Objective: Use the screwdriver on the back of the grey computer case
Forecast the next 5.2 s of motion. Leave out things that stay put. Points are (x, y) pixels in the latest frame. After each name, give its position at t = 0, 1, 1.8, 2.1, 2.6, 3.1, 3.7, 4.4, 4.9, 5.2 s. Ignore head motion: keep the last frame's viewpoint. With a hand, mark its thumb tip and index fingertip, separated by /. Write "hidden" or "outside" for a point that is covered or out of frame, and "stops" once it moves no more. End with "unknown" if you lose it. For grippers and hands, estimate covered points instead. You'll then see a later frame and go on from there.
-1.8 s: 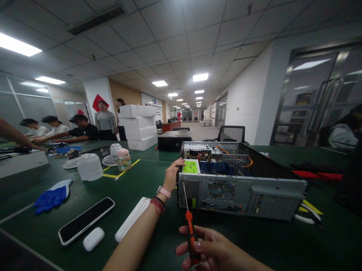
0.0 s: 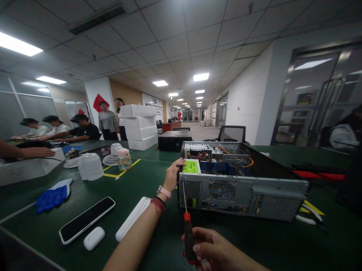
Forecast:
right hand: (194, 252)/(184, 241) (192, 250)/(191, 238) (191, 255)/(188, 241) (191, 255)/(188, 242) (192, 251)/(189, 240) (194, 250)/(185, 236) (196, 233)/(188, 230) (195, 234)/(186, 230) (194, 247)/(193, 238) (193, 244)/(192, 238)

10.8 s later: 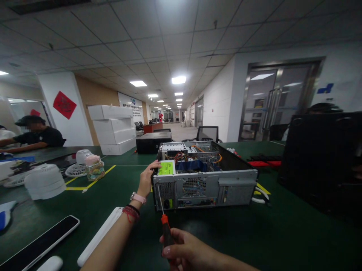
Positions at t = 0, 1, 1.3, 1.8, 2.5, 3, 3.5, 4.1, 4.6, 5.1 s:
red and black screwdriver: (166, 227) (166, 227) (166, 225) (175, 228) (175, 226) (175, 226) (174, 227) (175, 225) (173, 224) (171, 224)
right hand: (166, 255)/(164, 239) (168, 249)/(163, 241) (168, 247)/(163, 241) (167, 257)/(167, 243) (167, 251)/(167, 241) (168, 252)/(168, 241) (165, 254)/(167, 241) (167, 249)/(168, 239) (173, 249)/(166, 239) (173, 256)/(165, 238)

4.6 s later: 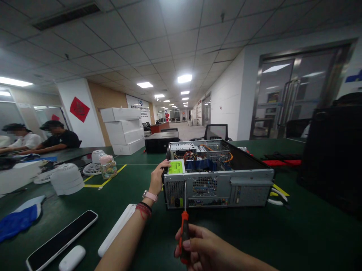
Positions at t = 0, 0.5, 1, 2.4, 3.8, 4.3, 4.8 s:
right hand: (185, 247)/(178, 237) (186, 255)/(177, 236) (183, 252)/(176, 235) (183, 246)/(180, 240) (183, 231)/(185, 240) (192, 247)/(180, 237) (191, 247)/(180, 232)

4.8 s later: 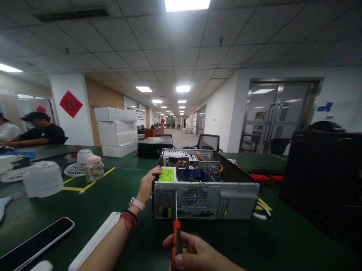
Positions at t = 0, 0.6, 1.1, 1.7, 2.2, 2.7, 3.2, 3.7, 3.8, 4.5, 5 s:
right hand: (176, 262)/(166, 244) (174, 252)/(173, 253) (172, 257)/(175, 255) (175, 267)/(165, 251) (173, 267)/(165, 251) (173, 265)/(168, 251) (175, 263)/(173, 251) (175, 254)/(174, 250) (175, 254)/(173, 250) (174, 254)/(168, 246) (180, 264)/(168, 249)

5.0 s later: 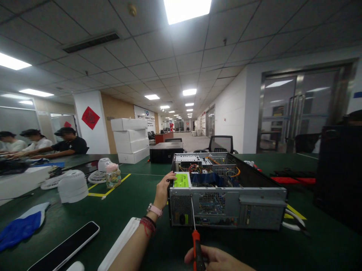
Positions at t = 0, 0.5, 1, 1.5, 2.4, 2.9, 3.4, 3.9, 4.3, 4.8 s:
right hand: outside/(188, 260) outside/(188, 260) outside/(192, 266) outside/(193, 269) outside/(187, 267) outside/(185, 268) outside/(185, 267) outside/(193, 267) outside/(199, 268) (197, 270)/(198, 268)

